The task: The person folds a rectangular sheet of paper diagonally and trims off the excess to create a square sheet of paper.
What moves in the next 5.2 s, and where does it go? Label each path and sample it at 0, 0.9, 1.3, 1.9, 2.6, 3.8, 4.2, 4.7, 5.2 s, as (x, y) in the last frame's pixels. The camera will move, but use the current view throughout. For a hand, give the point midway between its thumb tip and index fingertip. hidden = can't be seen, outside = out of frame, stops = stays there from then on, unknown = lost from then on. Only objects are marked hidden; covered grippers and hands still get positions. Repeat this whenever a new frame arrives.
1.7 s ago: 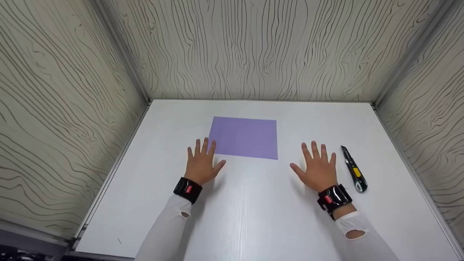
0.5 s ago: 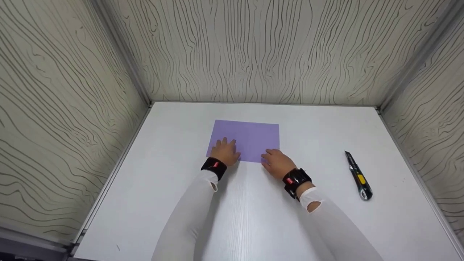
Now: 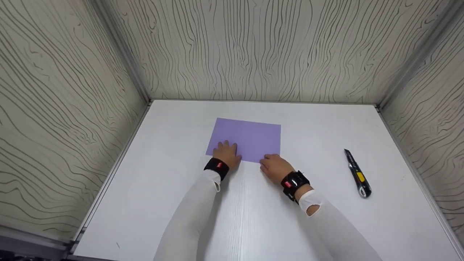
purple sheet of paper: (246, 140) (256, 155) (259, 163) (261, 169) (261, 169) (256, 162) stops
left hand: (243, 157) (254, 173) (256, 179) (256, 185) (255, 187) (253, 185) (251, 182) stops
right hand: (266, 171) (269, 195) (272, 195) (275, 195) (275, 198) (275, 191) (279, 189) (290, 178) (297, 176)

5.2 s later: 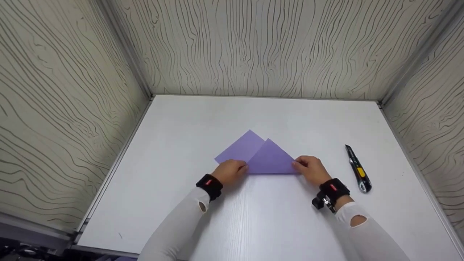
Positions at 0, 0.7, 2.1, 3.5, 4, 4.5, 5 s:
left hand: (250, 177) (266, 169) stops
right hand: (298, 171) (296, 172) (296, 168) (280, 184) (279, 185) (278, 180) (271, 175)

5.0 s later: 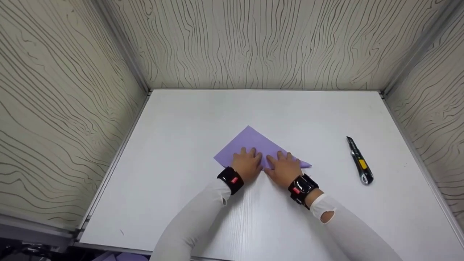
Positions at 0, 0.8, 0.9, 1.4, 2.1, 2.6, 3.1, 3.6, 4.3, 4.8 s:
left hand: (267, 166) (267, 166) (266, 167) (268, 167) (264, 166) (258, 168) (261, 178) (267, 182) (267, 182) (264, 187)
right hand: (272, 169) (273, 167) (273, 167) (273, 165) (281, 168) (288, 169) (289, 169) (283, 179) (297, 182) (297, 184)

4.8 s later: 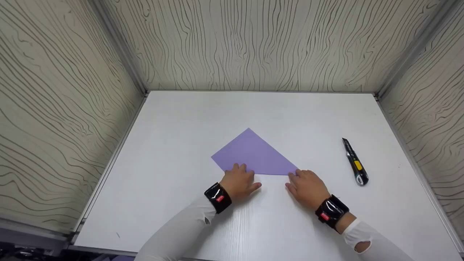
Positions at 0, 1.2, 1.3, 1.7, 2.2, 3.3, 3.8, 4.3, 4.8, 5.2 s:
purple sheet of paper: (254, 155) (255, 156) (256, 155) (260, 152) (261, 153) (268, 159) (268, 159) (269, 158) (269, 156) (273, 154)
left hand: (261, 188) (260, 185) (260, 184) (261, 177) (261, 170) (269, 172) (268, 171) (259, 158) (248, 149) (252, 150)
right hand: (294, 186) (298, 192) (299, 192) (298, 197) (293, 200) (281, 159) (278, 158) (279, 155) (282, 152) (291, 148)

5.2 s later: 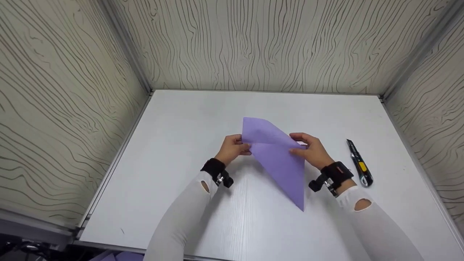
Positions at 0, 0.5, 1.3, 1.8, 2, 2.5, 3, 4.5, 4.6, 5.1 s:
purple sheet of paper: (277, 154) (279, 151) (282, 155) (287, 161) (286, 161) (284, 161) (280, 162) (276, 166) stops
left hand: (257, 150) (256, 149) (251, 150) (249, 149) (248, 149) (252, 148) (251, 148) (268, 159) (269, 158) (272, 157)
right hand: (295, 148) (298, 150) (301, 148) (304, 148) (305, 149) (306, 150) (298, 149) (292, 158) (291, 158) (278, 155)

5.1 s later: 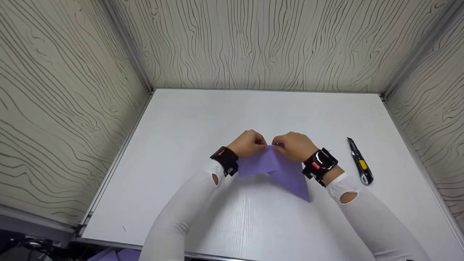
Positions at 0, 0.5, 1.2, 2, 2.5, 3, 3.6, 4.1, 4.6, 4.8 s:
left hand: (272, 155) (273, 155) (267, 153) (264, 153) (260, 152) (257, 150) (252, 147) (251, 145) (249, 145) (248, 142)
right hand: (278, 153) (276, 155) (282, 152) (288, 152) (291, 151) (294, 151) (297, 150) (299, 148) (301, 149) (302, 150)

